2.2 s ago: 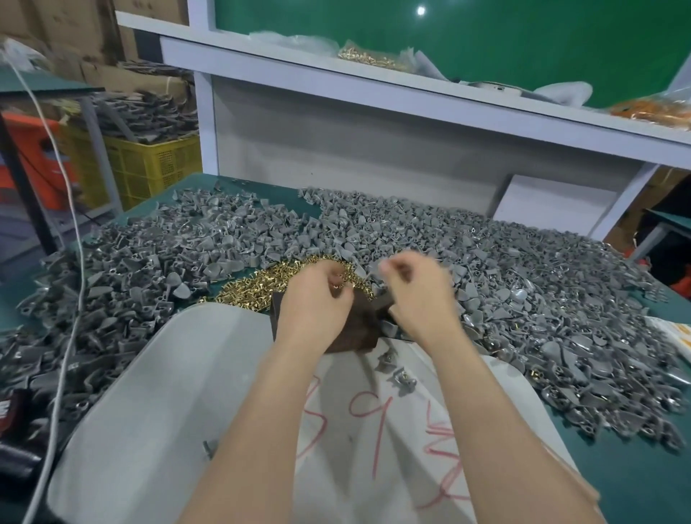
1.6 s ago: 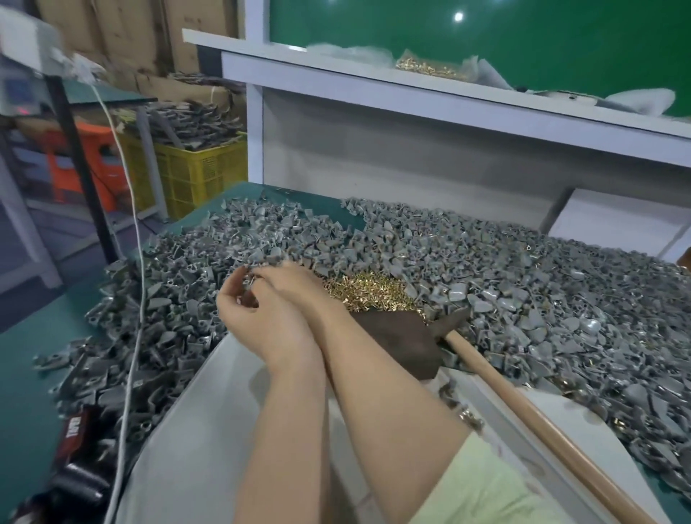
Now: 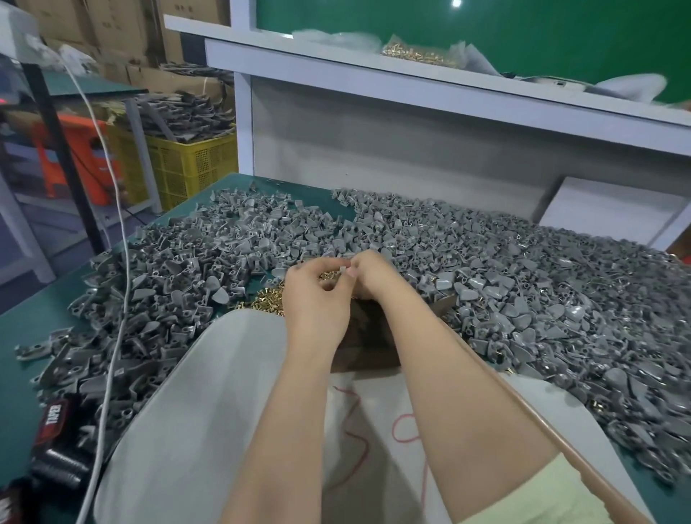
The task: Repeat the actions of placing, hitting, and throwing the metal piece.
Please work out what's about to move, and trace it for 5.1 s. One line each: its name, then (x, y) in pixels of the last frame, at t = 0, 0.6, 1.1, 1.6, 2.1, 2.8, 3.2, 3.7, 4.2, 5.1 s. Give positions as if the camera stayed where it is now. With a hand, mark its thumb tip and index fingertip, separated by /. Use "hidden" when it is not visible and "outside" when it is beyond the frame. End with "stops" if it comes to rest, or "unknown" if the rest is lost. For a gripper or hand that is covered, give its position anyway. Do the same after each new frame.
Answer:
hammer with wooden handle: (443, 313) (443, 313) (443, 313) (443, 313) (443, 313) (471, 281) (451, 274) (427, 305) (440, 296) (448, 327)
small grey metal piece: (348, 265) (388, 318) (384, 313) (383, 311) (383, 313) (388, 318) (388, 317) (381, 316) (385, 315) hidden
left hand: (349, 265)/(351, 263) (377, 307)/(386, 302) (375, 308)/(377, 309) (379, 307)/(378, 310) (373, 307)/(374, 312) (372, 312)/(379, 313) (374, 310)/(377, 313) (373, 311)/(379, 313) (369, 311)/(377, 311) (329, 249)/(327, 237)
right hand: (346, 265)/(345, 267) (416, 303)/(408, 287) (384, 305)/(384, 307) (387, 308)/(387, 313) (386, 303)/(389, 309) (458, 295)/(464, 298) (449, 280)/(436, 265) (423, 301)/(418, 316) (439, 287)/(433, 310) (432, 237)/(462, 206)

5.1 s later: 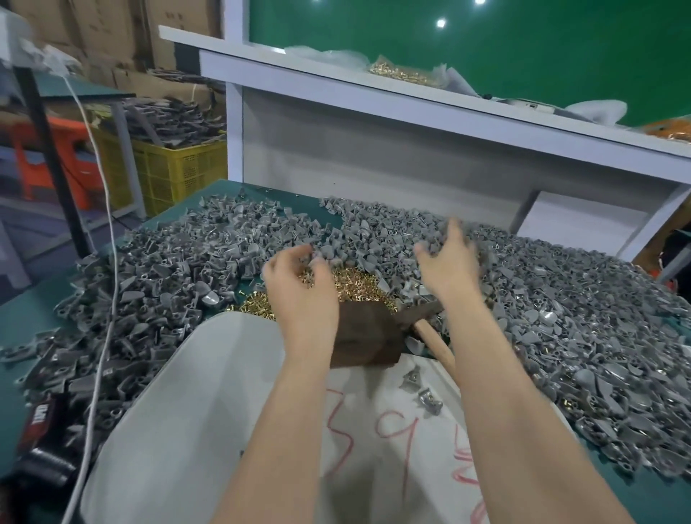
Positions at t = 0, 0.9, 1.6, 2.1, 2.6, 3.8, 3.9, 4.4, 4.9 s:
small grey metal piece: hidden hidden (318, 261) (320, 261) (379, 322) (370, 320) (371, 320) (372, 318) (377, 322)
left hand: (317, 254)/(316, 242) (242, 276)/(228, 260) (315, 262)/(314, 256) (318, 261)/(315, 259) (366, 308)/(371, 308) (369, 311)/(368, 319) (371, 311)/(369, 321) (366, 311)/(364, 321) (365, 315)/(368, 321)
right hand: (415, 244)/(443, 215) (273, 275)/(269, 278) (344, 287)/(352, 283) (341, 292)/(345, 289) (394, 293)/(381, 282) (378, 311)/(376, 312) (378, 310)/(376, 313) (380, 309)/(377, 314) (420, 329)/(439, 327)

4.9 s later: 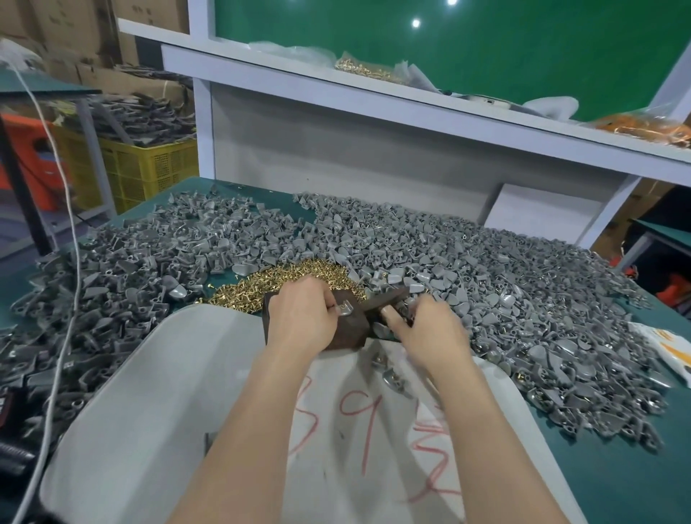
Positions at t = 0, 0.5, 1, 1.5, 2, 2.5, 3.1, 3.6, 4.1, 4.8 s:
hammer with wooden handle: (391, 314) (403, 258) (370, 284) (364, 279) (378, 273) (400, 297) (388, 320) stops
small grey metal piece: hidden hidden hidden hidden hidden hidden hidden hidden (291, 233) (338, 260)
left hand: (332, 302)/(335, 308) (332, 301)/(333, 306) (331, 301)/(333, 308) (331, 301)/(329, 309) (330, 299)/(330, 306) (328, 295)/(333, 299) (310, 254)/(314, 246) (216, 268)/(205, 253) (254, 246)/(255, 228) (338, 269)/(338, 251)
right hand: (386, 314)/(405, 312) (404, 278)/(405, 248) (384, 297)/(374, 267) (377, 286)/(371, 252) (390, 287)/(384, 252) (398, 291)/(395, 308) (406, 229)/(413, 220) (238, 273)/(224, 262) (299, 226)/(292, 221) (342, 261)/(335, 246)

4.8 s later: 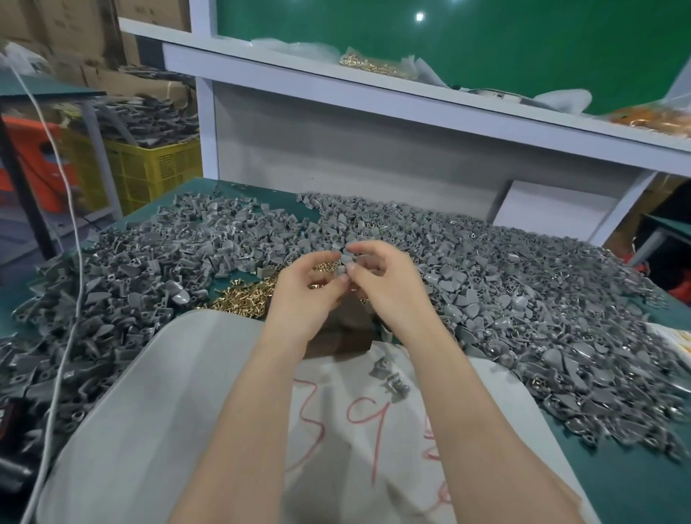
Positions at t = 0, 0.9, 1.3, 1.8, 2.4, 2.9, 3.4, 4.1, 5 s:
hammer with wooden handle: (397, 323) (397, 323) (397, 323) (397, 323) (397, 323) (397, 323) (405, 296) (377, 291) (396, 302)
small grey metal piece: (344, 263) (296, 248) (350, 312) (349, 308) (343, 310) (345, 310) stops
left hand: (344, 272)/(345, 254) (287, 249)/(290, 252) (340, 298)/(341, 298) (333, 301)/(340, 305) (333, 300)/(340, 305) (334, 301)/(339, 303) (332, 303)/(340, 307) (334, 304)/(337, 309) (333, 300)/(338, 303)
right hand: (348, 264)/(341, 249) (312, 275)/(320, 271) (375, 279)/(370, 275) (351, 297)/(348, 298) (348, 301)/(345, 309) (350, 299)/(349, 305) (409, 310)/(419, 319) (393, 310)/(381, 298) (394, 300)/(402, 307)

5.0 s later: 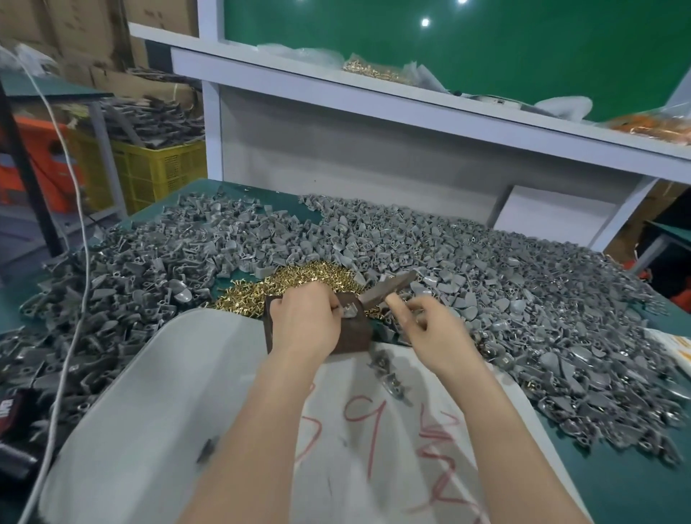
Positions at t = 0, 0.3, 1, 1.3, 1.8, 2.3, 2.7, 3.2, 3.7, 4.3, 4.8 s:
hammer with wooden handle: (395, 303) (396, 308) (398, 319) stops
small grey metal piece: hidden hidden hidden (275, 247) (340, 258) (279, 246) (274, 245) (345, 303) (341, 302) (340, 304) (346, 310)
left hand: (333, 300)/(338, 303) (348, 295)/(355, 295) (224, 274)/(210, 259) (236, 267)/(225, 250) (338, 261)/(335, 242) (273, 246)/(272, 248) (265, 249)/(267, 248) (332, 291)/(338, 294) (330, 297)/(334, 306) stops
right hand: (392, 301)/(401, 308) (361, 297)/(353, 282) (266, 276)/(266, 269) (269, 240)/(269, 246) (345, 262)/(341, 263) (330, 276)/(339, 282) (323, 287)/(332, 275) (369, 270)/(360, 266) (342, 300)/(340, 303) (346, 295)/(345, 299) (400, 331)/(417, 333)

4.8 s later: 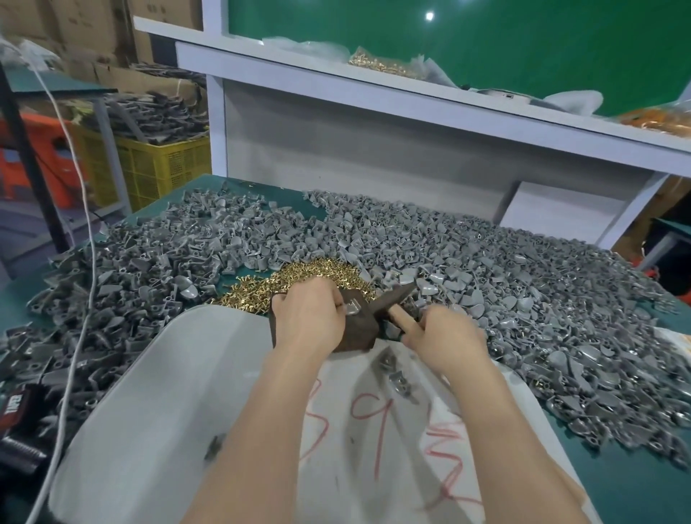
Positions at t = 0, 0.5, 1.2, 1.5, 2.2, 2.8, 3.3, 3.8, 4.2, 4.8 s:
hammer with wooden handle: (401, 317) (369, 289) (375, 286) (378, 290) (380, 292) stops
small grey metal piece: (352, 307) (350, 310) (347, 306) (346, 307) (358, 289) hidden hidden hidden hidden hidden
small grey metal piece: hidden hidden hidden hidden hidden hidden (307, 239) (291, 245) (285, 246) (348, 256)
left hand: (337, 298)/(343, 302) (339, 302)/(335, 307) (336, 297)/(337, 306) (334, 296)/(336, 300) (354, 287)/(361, 285) (235, 270)/(225, 254) (272, 250)/(266, 233) (286, 245)/(284, 244) (278, 249)/(274, 246) (334, 259)/(334, 258)
right hand: (406, 328)/(423, 330) (385, 301)/(368, 257) (391, 306)/(372, 265) (390, 312)/(376, 273) (356, 290)/(349, 276) (276, 272)/(272, 264) (309, 238)/(309, 244) (326, 269)/(338, 277) (319, 288)/(324, 283) (354, 277)/(351, 278)

